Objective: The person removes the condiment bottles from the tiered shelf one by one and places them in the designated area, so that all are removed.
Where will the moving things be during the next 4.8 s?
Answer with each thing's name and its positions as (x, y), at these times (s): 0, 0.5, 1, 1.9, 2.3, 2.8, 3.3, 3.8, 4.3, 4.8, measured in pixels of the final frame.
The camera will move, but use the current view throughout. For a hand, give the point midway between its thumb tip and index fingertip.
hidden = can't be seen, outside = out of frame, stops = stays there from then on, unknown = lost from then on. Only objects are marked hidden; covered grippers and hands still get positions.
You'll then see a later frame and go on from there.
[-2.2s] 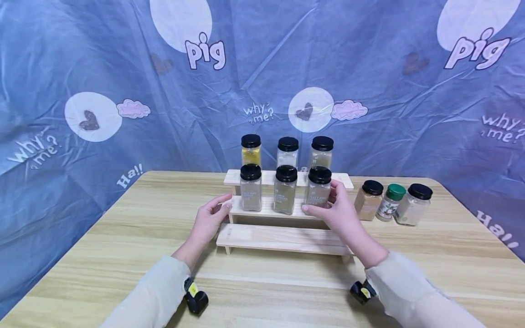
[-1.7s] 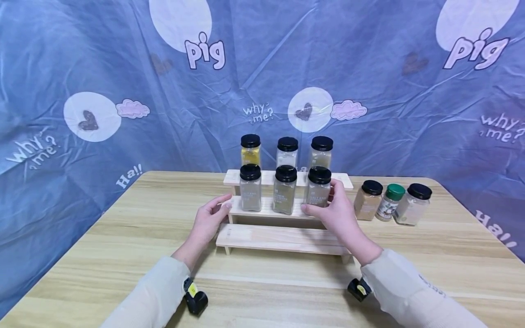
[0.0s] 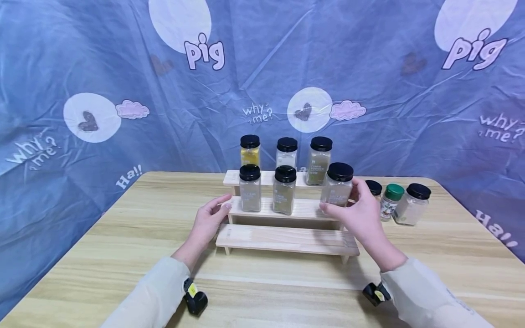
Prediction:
black-lidded jar of beige spice: (336, 190) (354, 190) (373, 194) (384, 207) (384, 212) (378, 216) (377, 219) stops
right hand: (338, 194) (355, 194) (374, 199) (382, 212) (384, 219) (382, 226) (381, 226) (380, 226) (381, 224) (386, 202)

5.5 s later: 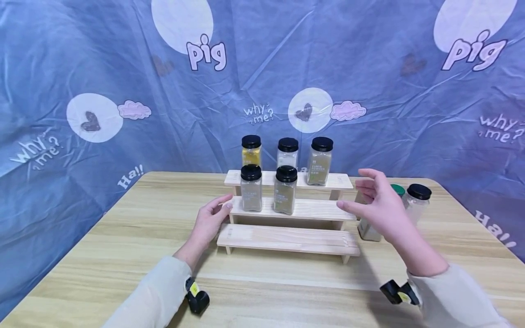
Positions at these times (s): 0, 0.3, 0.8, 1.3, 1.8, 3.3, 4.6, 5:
black-lidded jar of olive-brown spice: (285, 190) (285, 190) (285, 190) (285, 190) (285, 188) (289, 187) (334, 184) (361, 188)
right hand: (356, 185) (339, 185) (312, 190) (297, 193) (289, 191) (291, 187) (333, 184) (359, 189)

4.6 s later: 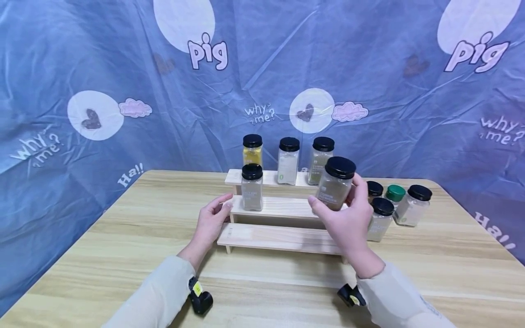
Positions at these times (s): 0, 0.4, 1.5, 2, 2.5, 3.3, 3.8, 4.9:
black-lidded jar of olive-brown spice: (335, 184) (362, 188) (403, 202) (418, 207) (419, 210) (407, 218) (405, 221) (404, 222)
right hand: (334, 184) (360, 190) (401, 206) (417, 211) (417, 219) (406, 225) (404, 227) (399, 227)

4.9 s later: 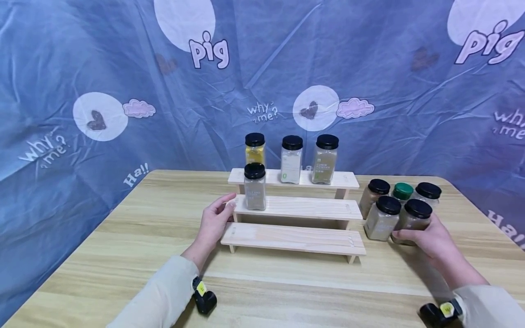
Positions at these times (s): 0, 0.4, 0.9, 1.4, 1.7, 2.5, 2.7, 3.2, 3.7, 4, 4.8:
right hand: (407, 227) (419, 215) (423, 192) (413, 184) (396, 182) (341, 178) (326, 180) (294, 187) (274, 192) (266, 191) (257, 187)

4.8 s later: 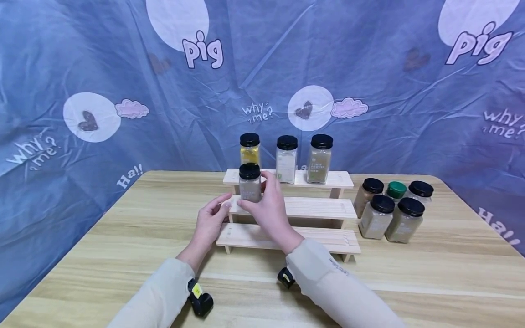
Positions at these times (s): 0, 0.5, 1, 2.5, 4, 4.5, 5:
black-lidded jar of grey seasoning: (250, 186) (250, 186) (253, 185) (291, 178) (377, 198) (414, 210) (438, 214)
right hand: (253, 187) (252, 187) (253, 186) (292, 178) (378, 201) (414, 209) (436, 214)

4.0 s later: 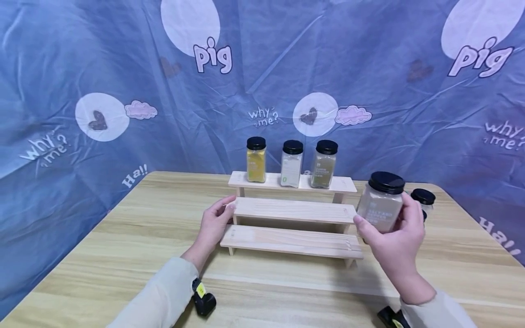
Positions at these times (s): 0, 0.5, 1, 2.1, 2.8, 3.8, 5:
black-lidded jar of grey seasoning: (380, 203) (417, 215) (441, 221) (465, 225) (448, 228) (437, 230) (434, 229)
right hand: (382, 206) (416, 215) (438, 220) (466, 227) (452, 232) (441, 236) (443, 228)

